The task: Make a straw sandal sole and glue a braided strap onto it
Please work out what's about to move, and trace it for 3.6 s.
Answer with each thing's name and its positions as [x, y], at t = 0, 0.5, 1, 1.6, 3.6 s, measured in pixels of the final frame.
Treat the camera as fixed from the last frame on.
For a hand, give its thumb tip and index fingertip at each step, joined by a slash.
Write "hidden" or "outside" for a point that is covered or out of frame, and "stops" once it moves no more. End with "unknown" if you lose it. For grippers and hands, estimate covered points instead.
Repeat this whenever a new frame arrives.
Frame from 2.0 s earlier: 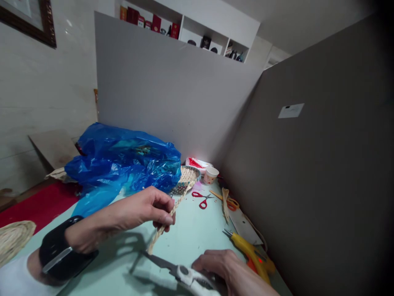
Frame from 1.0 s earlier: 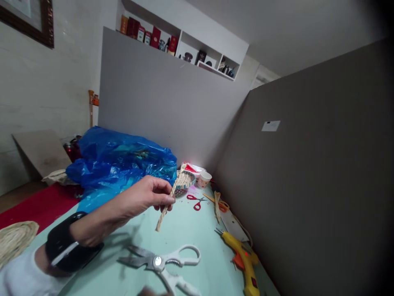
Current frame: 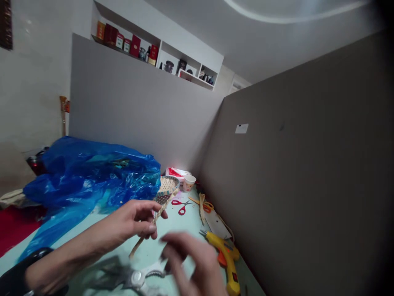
short braided straw strap: [154, 222] [174, 248] [177, 241] [178, 241] [163, 254]
left hand: [159, 230]/[167, 219] [181, 238]/[174, 258] [181, 245]/[169, 269] [182, 244]/[173, 262] [157, 255]/[163, 260]
right hand: [163, 262]/[160, 245] [183, 228]/[181, 232] [182, 236]/[182, 242] [182, 234]/[183, 240] unknown

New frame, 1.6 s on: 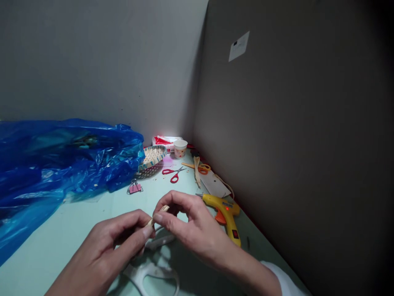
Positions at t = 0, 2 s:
short braided straw strap: [152, 223] [134, 242]
left hand: [159, 225]/[151, 246] [121, 248]/[138, 246]

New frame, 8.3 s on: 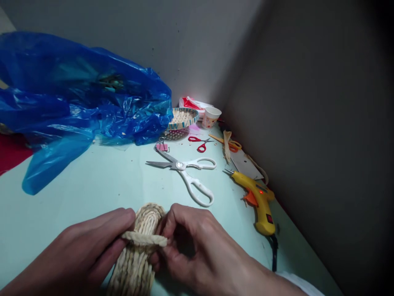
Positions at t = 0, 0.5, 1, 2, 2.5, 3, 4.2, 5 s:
short braided straw strap: [145, 238] [144, 241] [143, 238] [144, 232] [143, 234] [143, 234] [142, 239] [139, 248]
left hand: [128, 229]/[126, 251] [129, 230]/[127, 247] [131, 228]/[125, 250] [131, 220]/[121, 236] [130, 227]/[117, 245] [127, 232]/[131, 216] [124, 245]/[132, 224] unknown
right hand: [166, 251]/[168, 251] [168, 251]/[166, 262] [164, 249]/[162, 258] [159, 245]/[160, 244] [163, 245]/[160, 244] [166, 247]/[160, 247] [163, 243]/[158, 245] [160, 251]/[155, 255]

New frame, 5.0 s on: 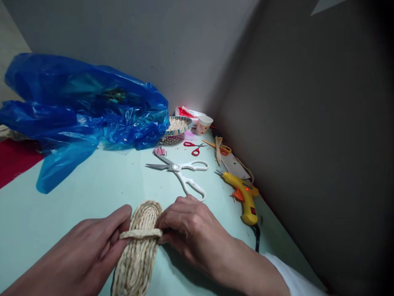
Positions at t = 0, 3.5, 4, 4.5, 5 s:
short braided straw strap: [141, 234] [164, 203] [164, 203] [163, 194] [144, 175]
right hand: [159, 236]/[155, 240] [168, 210]/[179, 193] [162, 209]/[173, 202] [176, 191]/[181, 184] [195, 194]/[189, 189]

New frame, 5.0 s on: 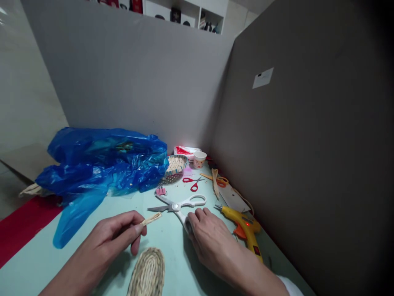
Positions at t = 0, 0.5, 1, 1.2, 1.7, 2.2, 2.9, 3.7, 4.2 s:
large white-handled scissors: [176, 206] [172, 208] [171, 210] [172, 210] [170, 202] [152, 229] [157, 235] stops
short braided straw strap: [145, 222] [130, 208] [131, 210] [130, 210] [120, 199] [133, 209] [135, 220] stops
left hand: [150, 219]/[136, 247] [134, 206]/[125, 227] [134, 208]/[131, 223] [133, 209]/[130, 224] [120, 195]/[126, 207] [134, 206]/[139, 214] [136, 218]/[134, 232] unknown
right hand: [195, 235]/[189, 230] [191, 229]/[191, 222] [196, 226]/[186, 220] [193, 227]/[185, 213] [183, 213]/[182, 200] [171, 273]/[166, 235] [177, 260]/[164, 234] [178, 269]/[161, 258] [181, 266]/[164, 242]

